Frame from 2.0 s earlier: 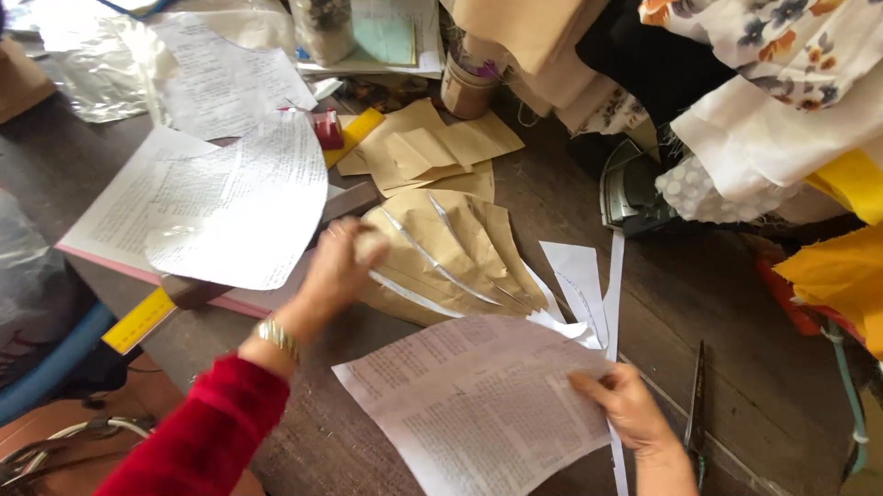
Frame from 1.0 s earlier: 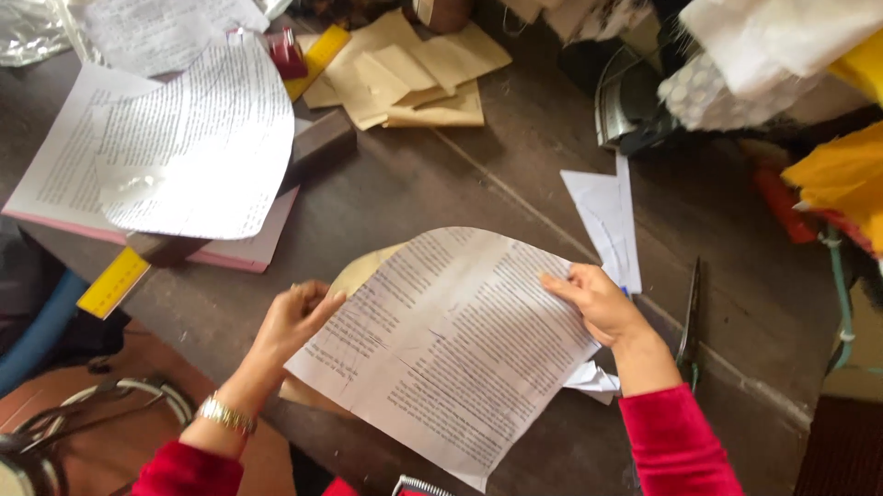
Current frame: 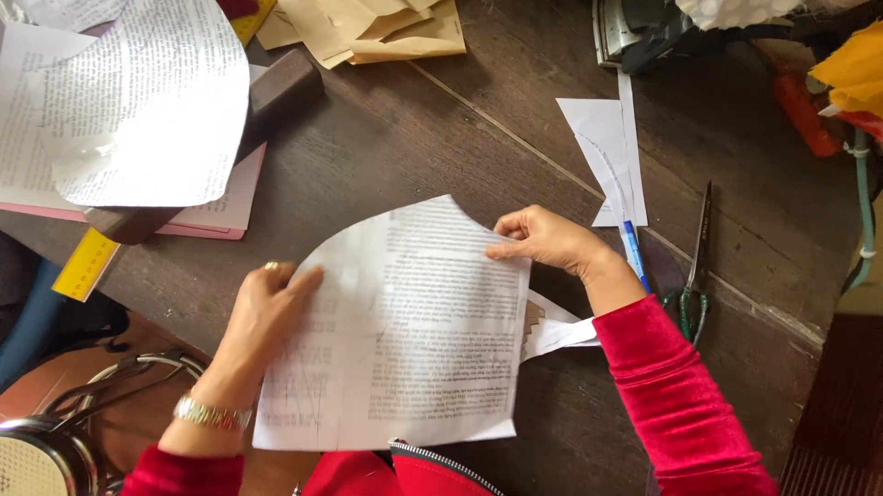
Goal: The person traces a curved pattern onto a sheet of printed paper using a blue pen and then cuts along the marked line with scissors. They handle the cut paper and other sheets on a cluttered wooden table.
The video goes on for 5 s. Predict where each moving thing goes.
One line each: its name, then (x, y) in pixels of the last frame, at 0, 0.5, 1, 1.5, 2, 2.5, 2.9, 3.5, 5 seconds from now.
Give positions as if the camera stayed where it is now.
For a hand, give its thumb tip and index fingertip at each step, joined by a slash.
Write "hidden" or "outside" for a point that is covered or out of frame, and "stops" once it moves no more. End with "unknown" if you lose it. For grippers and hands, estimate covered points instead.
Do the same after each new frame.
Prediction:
printed paper pattern with straight hem: (397, 331) (390, 352) (393, 343) (402, 319) (405, 324) (402, 324) (394, 330) (419, 314) (466, 317)
pleated brown paper pattern with white strips: (535, 324) (453, 234) (461, 218) (448, 175) (429, 175) (427, 170) (428, 175) (555, 284) (323, 344)
left hand: (326, 275)/(302, 310) (343, 248)/(313, 296) (403, 216)/(376, 248) (412, 207)/(404, 224) (409, 211)/(395, 221) (411, 186)/(407, 196) (409, 190)/(408, 193) (355, 228)/(345, 251) (392, 248)/(378, 261)
right hand: (483, 254)/(490, 247) (487, 269)/(490, 274) (482, 270)/(485, 277) (456, 223)/(461, 230) (463, 228)/(474, 244) (470, 245)/(484, 260) (482, 254)/(489, 273) (496, 250)/(510, 262) (508, 239)/(515, 239)

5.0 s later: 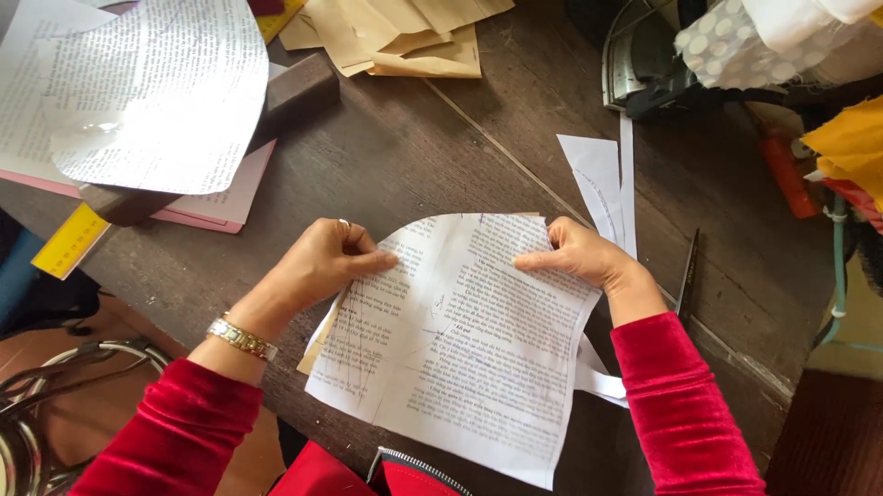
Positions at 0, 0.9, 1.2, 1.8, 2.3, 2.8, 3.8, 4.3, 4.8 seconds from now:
printed paper pattern with straight hem: (458, 338) (433, 318) (419, 314) (430, 225) (533, 145) (489, 136) stops
curved fan-shaped printed paper pattern: (166, 99) (166, 99) (166, 99) (166, 99) (159, 91) (409, 305) (416, 344) (409, 338) (401, 327)
pleated brown paper pattern with white strips: (317, 351) (280, 366) (261, 371) (247, 338) (247, 338) (247, 338) (281, 341) (270, 361) (265, 352)
left hand: (396, 262)/(379, 273) (343, 251)/(350, 259) (304, 266)/(306, 277) (234, 196)/(240, 208) (103, 158)/(115, 123) (273, 331)/(305, 343) (377, 232)/(376, 242) (363, 241)/(380, 251) (423, 238)/(398, 246)
right hand: (509, 266)/(515, 266) (490, 238)/(499, 232) (467, 235)/(479, 231) (491, 193)/(491, 193) (604, 144)/(600, 138) (556, 199)/(494, 233) (477, 259)/(484, 263) (481, 251)/(491, 262) (500, 255)/(510, 268)

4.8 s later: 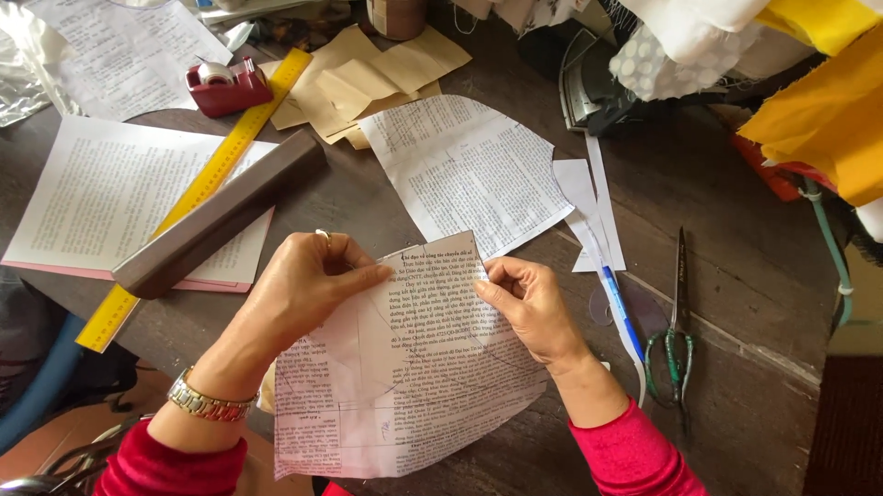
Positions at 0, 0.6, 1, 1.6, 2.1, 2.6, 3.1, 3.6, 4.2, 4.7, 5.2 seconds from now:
curved fan-shaped printed paper pattern: (400, 361) (402, 361) (399, 362) (393, 372) (388, 381) (374, 367) (375, 365) (354, 369) (353, 374) (346, 369) (378, 349)
pleated brown paper pattern with white strips: (266, 393) (269, 394) (270, 394) (253, 469) (249, 481) (263, 440) (267, 442) (455, 325) (464, 325) (439, 316) (263, 393)
left hand: (396, 277)/(377, 287) (394, 279)/(380, 283) (385, 278)/(377, 270) (415, 265)/(409, 259) (424, 255)/(423, 260) (371, 253)/(371, 255) (365, 251)/(357, 255) (363, 251)/(355, 255) (360, 255)/(349, 256) (358, 255)/(346, 258) (345, 225)/(341, 218)
right hand: (473, 283)/(484, 293) (476, 285)/(487, 298) (472, 284)/(484, 296) (451, 286)/(467, 299) (444, 298)/(452, 306) (477, 328)/(481, 328) (513, 303)/(498, 295) (454, 381)/(438, 372) (466, 358)/(449, 345) (450, 377)/(432, 367) (495, 330)/(485, 317)

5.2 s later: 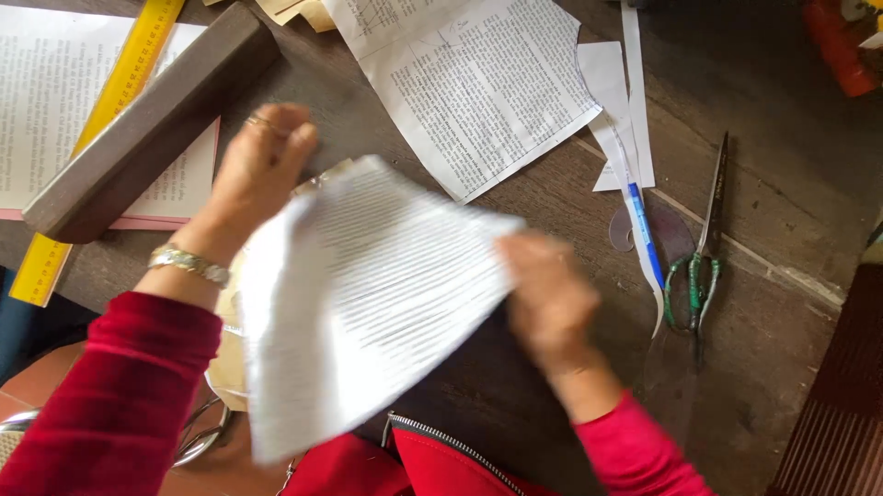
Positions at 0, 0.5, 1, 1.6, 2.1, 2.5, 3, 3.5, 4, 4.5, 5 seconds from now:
curved fan-shaped printed paper pattern: (366, 300) (620, 119) (518, 144) stops
pleated brown paper pattern with white strips: (232, 351) (322, 305) (312, 303) (312, 303) (365, 313) (402, 337) (394, 333) (400, 342) (396, 342) (296, 254) (311, 278)
green-handled scissors: (702, 248) (702, 248) (702, 248) (758, 273) (597, 383) (569, 344) (572, 344) (576, 340) (567, 344) (589, 357) (592, 346)
left hand: (314, 135)/(310, 125) (427, 410)/(432, 315) (402, 367)/(436, 328) (490, 319)/(487, 268) (458, 217)/(454, 226) (473, 189)/(456, 216) (482, 221)/(458, 243) (480, 227)/(451, 244) (468, 235)/(454, 252) (467, 230)/(501, 213) (430, 345)/(456, 268)
right hand: (508, 265)/(496, 249) (654, 227)/(643, 219) (691, 315)/(723, 290) (721, 307)/(773, 283) (619, 424)/(605, 380) (573, 350)/(526, 335) (578, 357)/(530, 333) (589, 359)/(536, 333) (565, 346)/(561, 378) (605, 364)/(562, 370) (616, 354)/(577, 367)

